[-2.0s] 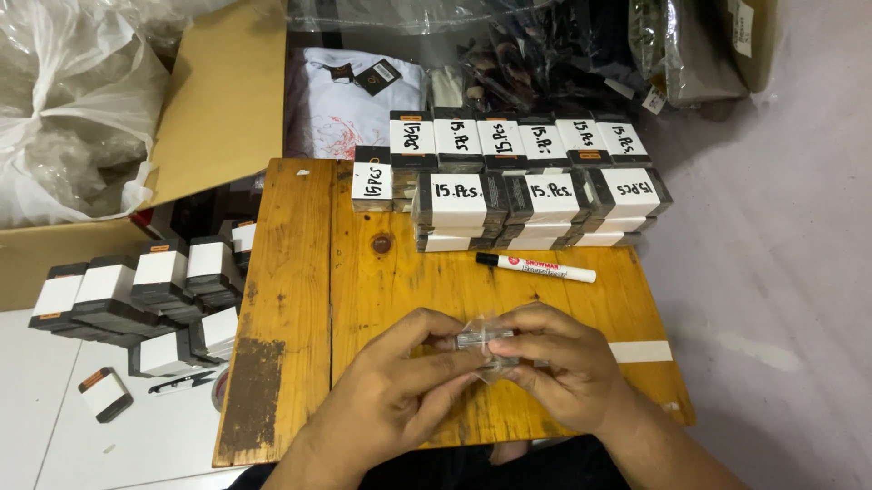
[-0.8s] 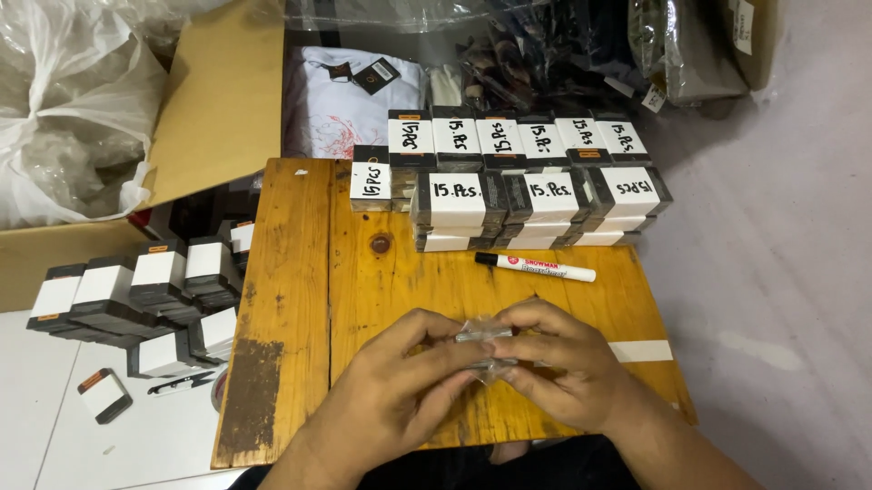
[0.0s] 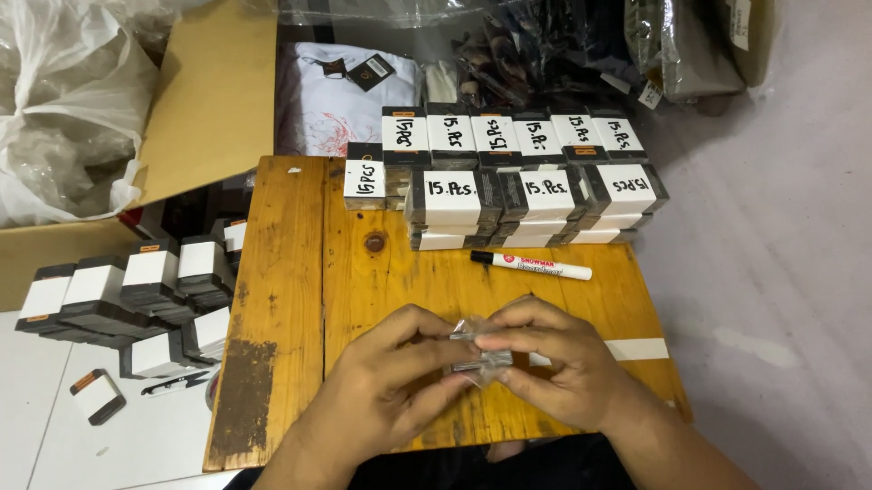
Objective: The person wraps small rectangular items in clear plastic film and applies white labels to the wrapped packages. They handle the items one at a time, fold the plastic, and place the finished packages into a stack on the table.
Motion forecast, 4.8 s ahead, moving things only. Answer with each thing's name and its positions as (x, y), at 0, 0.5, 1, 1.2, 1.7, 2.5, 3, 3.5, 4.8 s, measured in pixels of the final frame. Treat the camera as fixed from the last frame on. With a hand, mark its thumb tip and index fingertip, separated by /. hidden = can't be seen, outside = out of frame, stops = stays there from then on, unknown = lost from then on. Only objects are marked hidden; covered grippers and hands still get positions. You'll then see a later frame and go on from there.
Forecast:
left hand: (469, 383)/(481, 352) (472, 385)/(481, 358) (475, 376)/(478, 361) (473, 365)/(476, 351) (478, 365)/(477, 349) (475, 358)/(453, 360) (479, 344)/(462, 324) (475, 346)/(472, 335) (472, 352)/(453, 313)
right hand: (495, 372)/(480, 339) (496, 394)/(486, 349) (485, 360)/(481, 357) (481, 359)/(481, 348) (487, 354)/(469, 322) (481, 352)/(471, 331) (475, 347)/(455, 316) (476, 344)/(463, 327) (515, 357)/(496, 310)

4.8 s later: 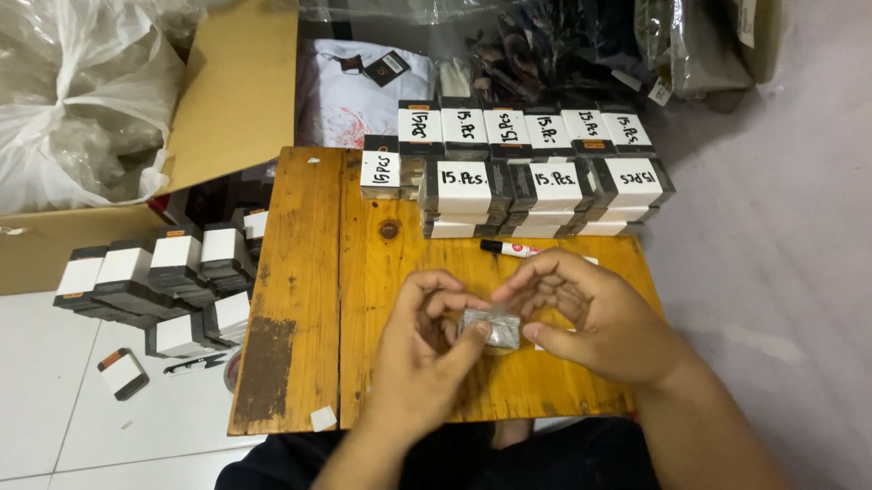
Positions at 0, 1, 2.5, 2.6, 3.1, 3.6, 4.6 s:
left hand: (483, 330)/(467, 292) (512, 358)/(468, 314) (507, 344)/(507, 335) (503, 342)/(504, 332) (502, 335)/(501, 328) (502, 333)/(502, 317) (502, 322)/(496, 317)
right hand: (524, 335)/(507, 290) (496, 356)/(512, 284) (523, 328)/(521, 314) (519, 329)/(499, 282) (503, 298)/(499, 306) (516, 318)/(506, 279) (508, 330)/(500, 310)

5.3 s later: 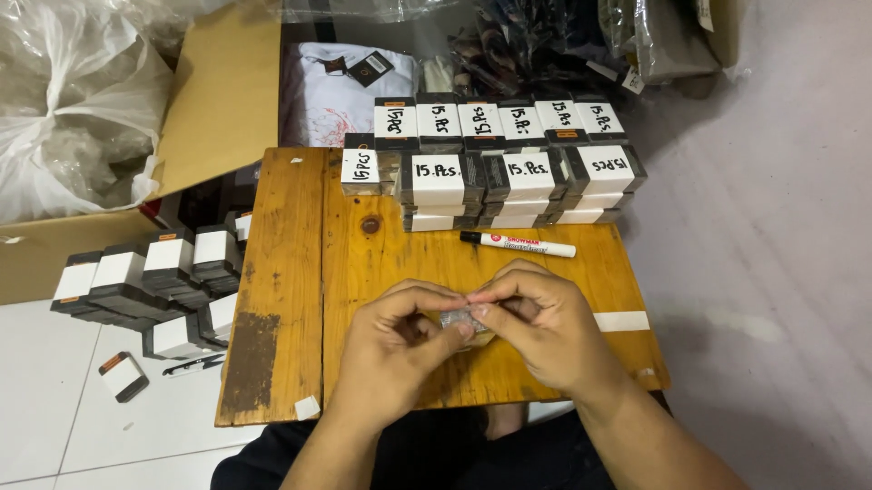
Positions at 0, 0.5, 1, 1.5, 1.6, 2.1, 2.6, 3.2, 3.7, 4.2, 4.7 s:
left hand: (472, 330)/(468, 310) (468, 316)/(467, 312) (466, 330)/(470, 322) (466, 337)/(469, 317) (463, 335)/(472, 319) (466, 340)/(459, 292) (472, 340)/(475, 323) (473, 344)/(464, 326) (474, 341)/(466, 326) (472, 336)/(472, 321) (481, 336)/(477, 331)
right hand: (475, 312)/(469, 302) (477, 333)/(468, 299) (477, 336)/(471, 320) (471, 341)/(471, 307) (468, 340)/(467, 310) (481, 326)/(482, 322) (485, 333)/(485, 332) (479, 332)/(472, 320) (482, 328)/(478, 323) (480, 326)/(479, 328) (492, 325)/(492, 328)

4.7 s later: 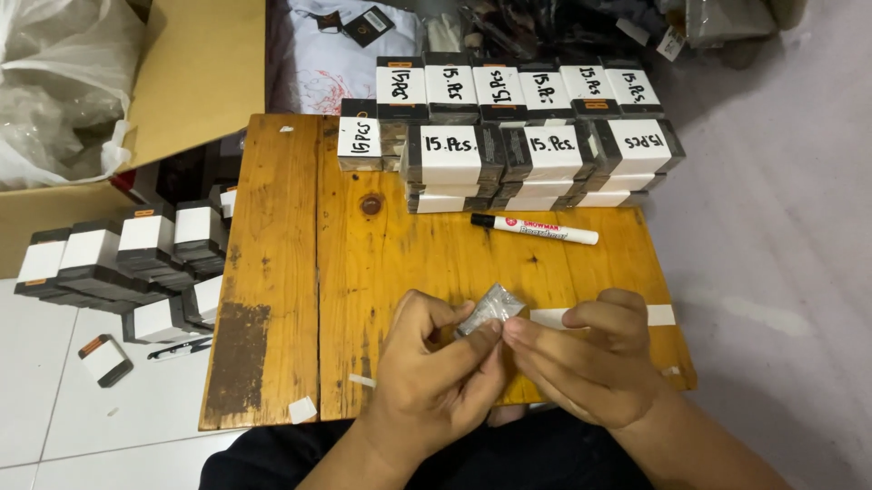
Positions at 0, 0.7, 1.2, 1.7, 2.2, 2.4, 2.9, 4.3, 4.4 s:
plastic-wrapped black pack with white 15 PCS band: (490, 313) (490, 308) (490, 313) (491, 312) (490, 313) (489, 313) (489, 312) (488, 325) (484, 329)
small piece of white tape: hidden hidden hidden hidden hidden hidden hidden (531, 316) (498, 326)
left hand: (501, 340)/(496, 334) (498, 344)/(499, 326) (501, 348)/(500, 333) (504, 345)/(503, 330) (500, 343)/(500, 331) (500, 343)/(499, 331) (496, 342)/(500, 332) (506, 361)/(497, 343) (503, 356)/(495, 345)
right hand: (512, 326)/(514, 330) (550, 321)/(526, 300) (538, 327)/(527, 321) (544, 322)/(521, 318) (544, 316)/(523, 311) (539, 316)/(528, 317) (531, 318)/(537, 322) (537, 324)/(551, 331) (500, 329)/(509, 331)

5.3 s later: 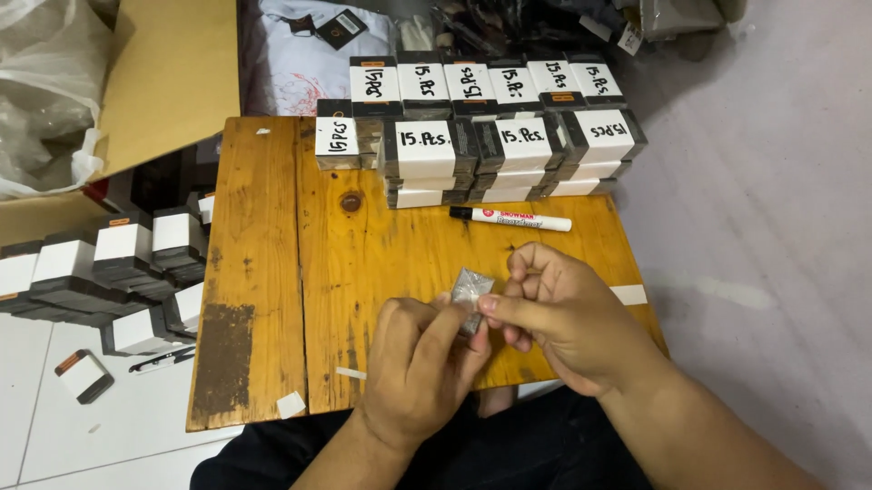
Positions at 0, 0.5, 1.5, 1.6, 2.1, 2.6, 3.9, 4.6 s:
plastic-wrapped black pack with white 15 PCS band: (470, 299) (470, 298) (460, 284) (471, 279) (472, 276) (450, 278) (307, 100) (289, 84)
left hand: (486, 327)/(463, 305) (483, 330)/(467, 295) (427, 269)/(424, 254) (464, 290)/(443, 261) (436, 285)/(429, 251) (451, 318)/(405, 222) (310, 153)/(299, 105) (122, 380)/(122, 356)
right hand: (483, 303)/(514, 284) (473, 299)/(488, 289) (484, 324)/(489, 279) (512, 298)/(508, 260) (508, 304)/(491, 260) (486, 325)/(497, 275) (491, 320)/(493, 264) (460, 314)/(468, 297)

